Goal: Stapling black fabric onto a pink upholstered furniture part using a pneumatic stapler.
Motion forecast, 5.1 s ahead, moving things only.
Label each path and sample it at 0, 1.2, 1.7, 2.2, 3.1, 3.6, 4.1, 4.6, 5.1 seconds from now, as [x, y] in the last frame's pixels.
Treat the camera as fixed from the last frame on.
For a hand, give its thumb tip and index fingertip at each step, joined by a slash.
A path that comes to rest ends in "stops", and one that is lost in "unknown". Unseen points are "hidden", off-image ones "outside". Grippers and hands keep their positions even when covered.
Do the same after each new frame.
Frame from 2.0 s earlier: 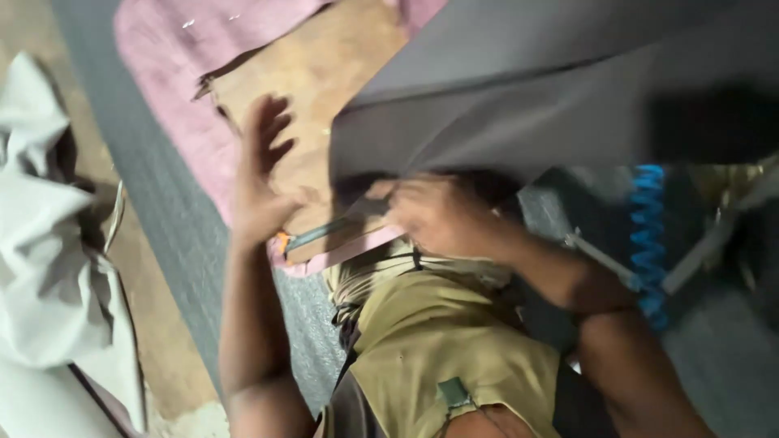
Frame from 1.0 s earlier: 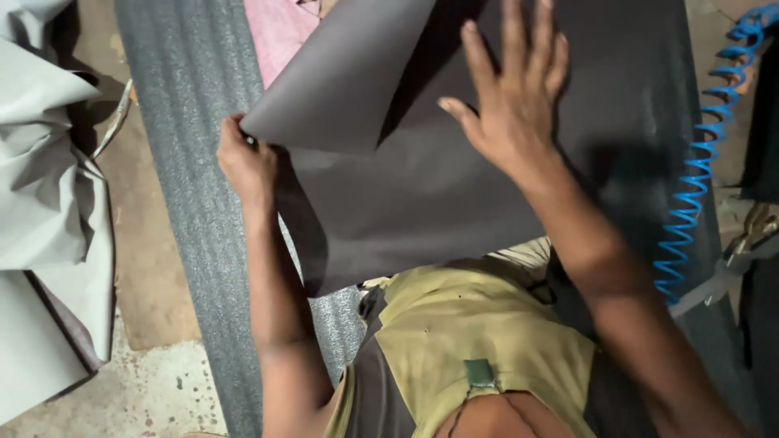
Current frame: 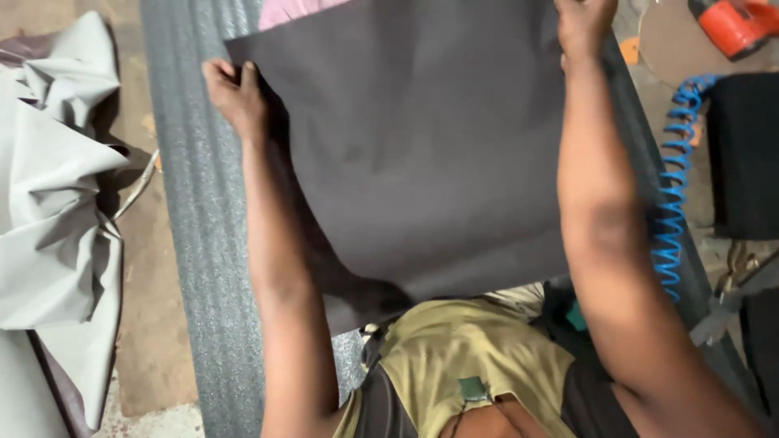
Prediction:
black fabric sheet: [420, 152] [432, 152] [437, 154] [444, 146] [457, 159] [462, 164] [432, 153] [387, 137] [393, 137]
teal pneumatic stapler: [634, 286] [634, 286] [634, 286] [634, 286] [634, 286] [643, 282] [334, 64] [323, 59] [335, 56]
left hand: [245, 62]/[230, 72] [240, 56]/[240, 64] [250, 45]/[248, 55] [277, 51]/[277, 44] unknown

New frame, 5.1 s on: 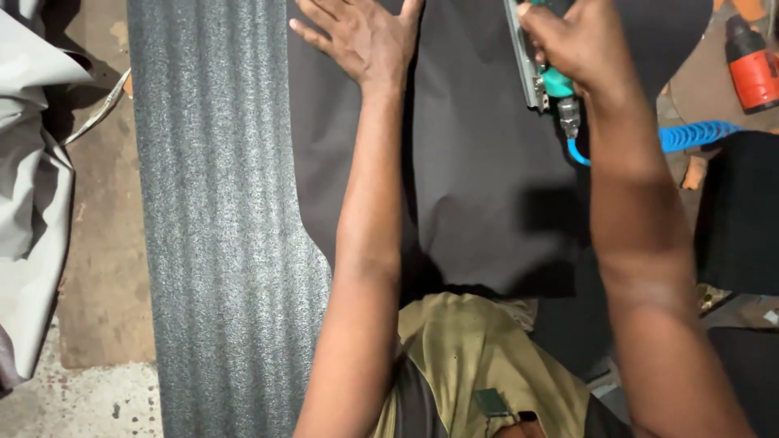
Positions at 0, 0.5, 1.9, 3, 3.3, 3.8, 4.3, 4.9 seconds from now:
black fabric sheet: [475, 134] [472, 132] [515, 149] [475, 133] [431, 149] [458, 181] [405, 154] [423, 164]
teal pneumatic stapler: [545, 55] [534, 52] [615, 18] [606, 291] [599, 282] stops
left hand: outside outside [557, 69]/[558, 7] [388, 111]/[342, 67] [305, 178]/[247, 168] [296, 222]/[291, 236] [249, 195]/[241, 190] [264, 204]/[258, 214]
right hand: [524, 7]/[534, 19] [506, 11]/[530, 32] outside [586, 284]/[606, 284] [604, 225]/[610, 217] [607, 194]/[609, 195] [670, 207]/[668, 207] [653, 195]/[650, 193]

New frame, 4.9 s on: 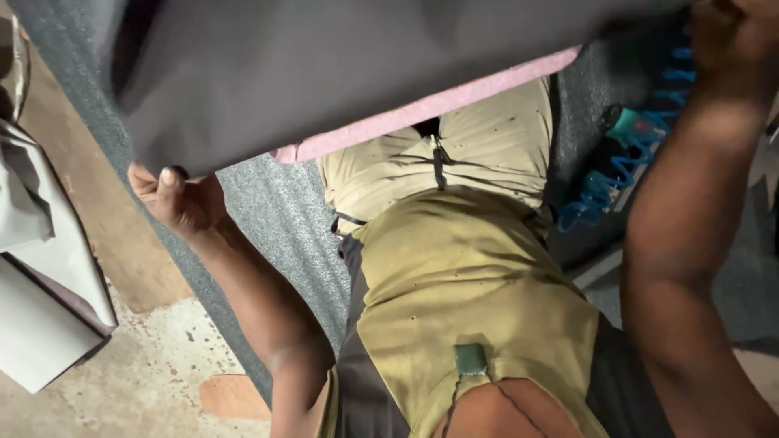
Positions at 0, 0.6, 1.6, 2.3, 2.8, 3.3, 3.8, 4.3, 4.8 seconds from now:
black fabric sheet: [353, 55] [417, 69] [385, 74] [399, 75] [396, 68] [376, 57] outside outside outside
teal pneumatic stapler: [627, 146] [627, 146] [627, 146] [627, 146] [627, 146] [627, 146] [627, 146] [627, 146] [660, 105]
left hand: [179, 164]/[178, 177] [245, 153]/[244, 163] [256, 165]/[247, 170] [284, 150]/[289, 141] [306, 153]/[310, 143] [318, 149]/[288, 64] [376, 107]/[363, 105] [442, 93]/[484, 71] [442, 87]/[468, 60]
right hand: [714, 1]/outside [653, 38]/[643, 27] [632, 60]/[635, 50] [621, 53]/[634, 28] [568, 67]/[571, 35] [478, 110]/[462, 83] [472, 123]/[446, 90] [497, 124]/[480, 92] [631, 135]/[692, 106]

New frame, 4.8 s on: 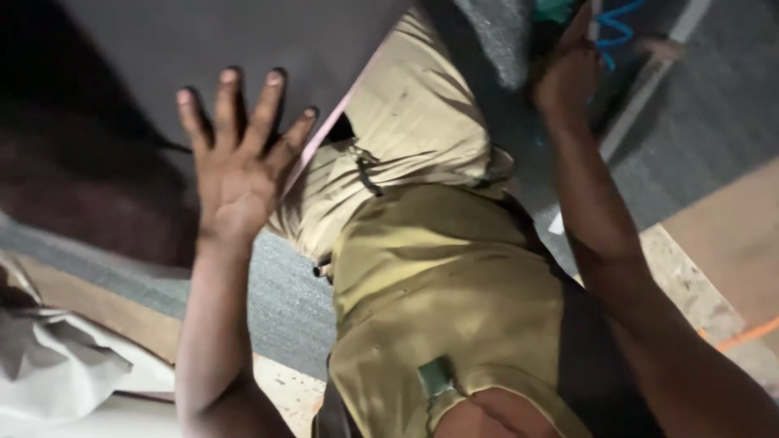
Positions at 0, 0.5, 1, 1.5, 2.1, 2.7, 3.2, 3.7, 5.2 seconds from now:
black fabric sheet: [158, 79] [255, 108] [238, 137] [241, 127] [226, 122] [148, 59] [150, 69] [195, 47] [183, 82]
teal pneumatic stapler: [562, 24] [572, 62] [335, 175] [348, 172] [498, 86] [524, 61] [524, 61] [524, 61] [465, 72]
left hand: [302, 141]/[310, 107] [313, 146]/[265, 76] [316, 157]/[263, 80] [316, 155]/[262, 73] [321, 152]/[272, 72] [356, 151]/[347, 59] [367, 109]/[380, 55] [403, 101]/[389, 50] [400, 107]/[400, 71]
right hand: [553, 62]/[596, 12] [553, 84]/[558, 75] [373, 196]/[376, 188] [398, 183]/[407, 164] [501, 114]/[515, 90] outside outside/[427, 11] unknown

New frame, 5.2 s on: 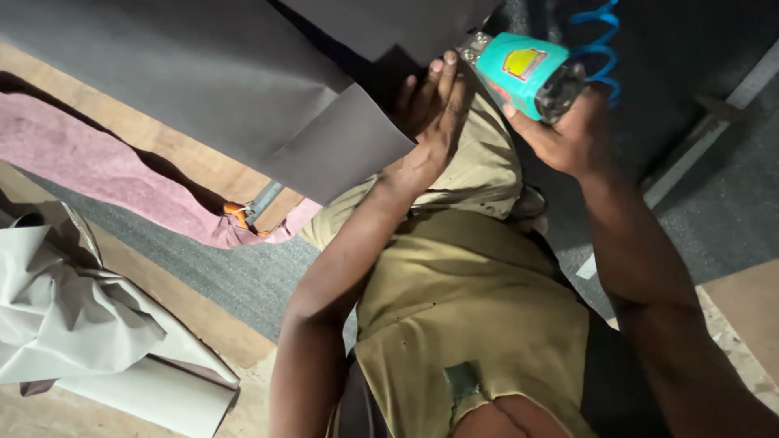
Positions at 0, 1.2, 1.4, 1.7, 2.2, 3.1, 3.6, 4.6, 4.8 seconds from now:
black fabric sheet: [256, 73] [276, 117] [290, 125] [297, 105] [306, 102] [305, 136] [323, 109] [264, 45] [249, 3]
pink upholstered wooden panel: [134, 164] [119, 189] [167, 177] [424, 70] [424, 70] [188, 179] [397, 107] [198, 137] [164, 107]
teal pneumatic stapler: [529, 75] [528, 69] [517, 109] [517, 109] [534, 90] [558, 64] [276, 251] [510, 125] [438, 208]
left hand: [453, 105]/[458, 70] [241, 203]/[153, 241] [223, 205]/[161, 228] [218, 237]/[217, 254] [259, 197]/[250, 196] [257, 213]/[236, 194] [270, 204]/[253, 191] [269, 228]/[253, 221] [261, 231]/[266, 226]
right hand: [509, 108]/[513, 86] [517, 95]/[543, 55] [403, 124]/[399, 76] [259, 155]/[219, 117] [245, 187]/[219, 177] [572, 81]/[579, 65] [374, 219]/[376, 200] [583, 85]/[619, 40] [535, 35]/[552, 9]

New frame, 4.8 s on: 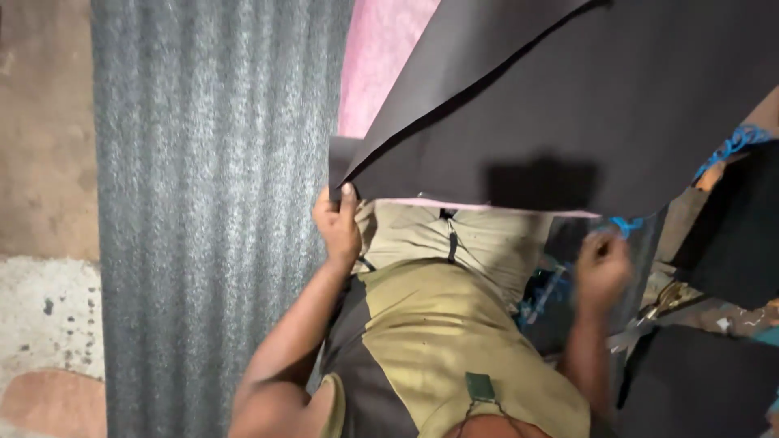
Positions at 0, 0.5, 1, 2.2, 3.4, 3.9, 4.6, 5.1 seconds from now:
black fabric sheet: [548, 97] [541, 53] [535, 20] [561, 6] [502, 41] [550, 9] outside outside
pink upholstered wooden panel: [383, 61] outside [386, 18] stops
teal pneumatic stapler: [544, 290] [544, 290] [544, 290] [544, 290] [611, 263] outside outside outside
left hand: [351, 191]/[354, 192] [348, 189]/[356, 188] [346, 182]/[337, 200] [358, 151]/[348, 158] outside outside unknown
right hand: [578, 238]/[591, 234] outside unknown

